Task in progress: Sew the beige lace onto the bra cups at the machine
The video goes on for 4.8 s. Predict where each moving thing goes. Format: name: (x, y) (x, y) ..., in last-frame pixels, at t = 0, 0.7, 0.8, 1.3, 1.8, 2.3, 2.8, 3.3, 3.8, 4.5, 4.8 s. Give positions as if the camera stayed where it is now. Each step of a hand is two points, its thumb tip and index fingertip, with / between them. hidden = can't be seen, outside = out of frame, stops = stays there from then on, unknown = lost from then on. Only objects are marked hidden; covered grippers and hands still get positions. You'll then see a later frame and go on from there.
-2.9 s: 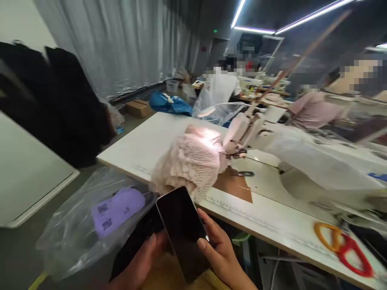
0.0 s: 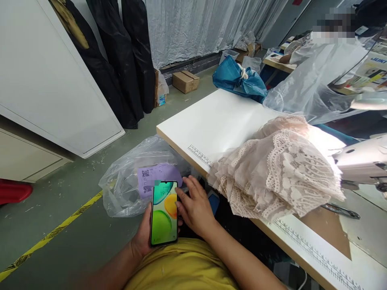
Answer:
black smartphone: (164, 213) (162, 209) (162, 209) (161, 209) (161, 211) (164, 214) (153, 219) (145, 245) (143, 254) stops
left hand: (156, 202)/(176, 204) (151, 200)/(169, 198) (152, 200)/(168, 198) (150, 199)/(172, 199) (149, 201)/(170, 198) (151, 203)/(169, 201) (142, 208)/(167, 209) (132, 231)/(159, 228) (129, 240)/(158, 235) stops
right hand: (179, 202)/(175, 191) (168, 224)/(164, 210) (165, 226)/(163, 210) (174, 222)/(170, 212) (175, 221)/(170, 211) (168, 215)/(166, 199) (177, 209)/(173, 199) (171, 218)/(169, 207) (170, 220)/(168, 210) stops

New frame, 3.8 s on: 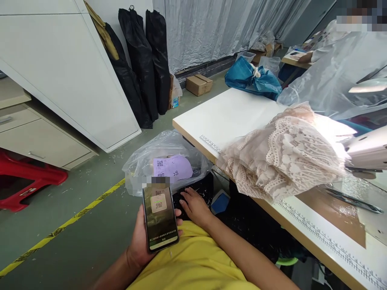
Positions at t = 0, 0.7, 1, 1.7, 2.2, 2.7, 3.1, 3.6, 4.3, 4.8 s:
black smartphone: (160, 216) (161, 214) (161, 214) (161, 213) (161, 213) (162, 213) (162, 215) (156, 208) (162, 203) (161, 208)
left hand: (150, 204)/(172, 204) (150, 202)/(173, 203) (149, 203)/(173, 203) (151, 201)/(174, 203) (152, 200)/(173, 201) (153, 201)/(173, 202) (152, 203)/(174, 205) (149, 198)/(168, 198) (154, 193)/(174, 196) (152, 198)/(173, 200)
right hand: (182, 200)/(180, 193) (182, 200)/(180, 193) (182, 200)/(180, 194) (182, 200)/(181, 195) (182, 200)/(180, 195) (182, 200)/(181, 195) (184, 188)/(181, 186) (185, 165)/(187, 165) (188, 167)/(188, 167) (188, 167)/(188, 168)

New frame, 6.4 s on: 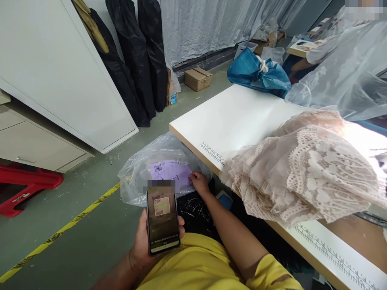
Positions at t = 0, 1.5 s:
black smartphone: (163, 218) (159, 209)
left hand: (151, 208)/(177, 213) (147, 201)/(174, 205)

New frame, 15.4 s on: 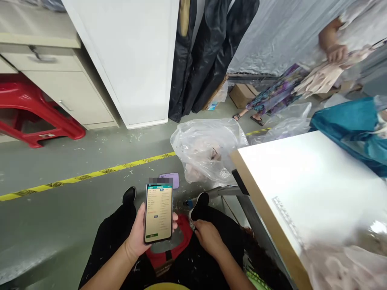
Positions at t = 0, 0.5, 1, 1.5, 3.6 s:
black smartphone: (159, 212) (174, 286) (162, 266) outside outside
left hand: (148, 201)/(172, 203) (155, 260)/(195, 263) (155, 261)/(174, 228) (160, 288)/(187, 265) outside
right hand: (197, 230)/(192, 226) (209, 250)/(202, 243) unknown

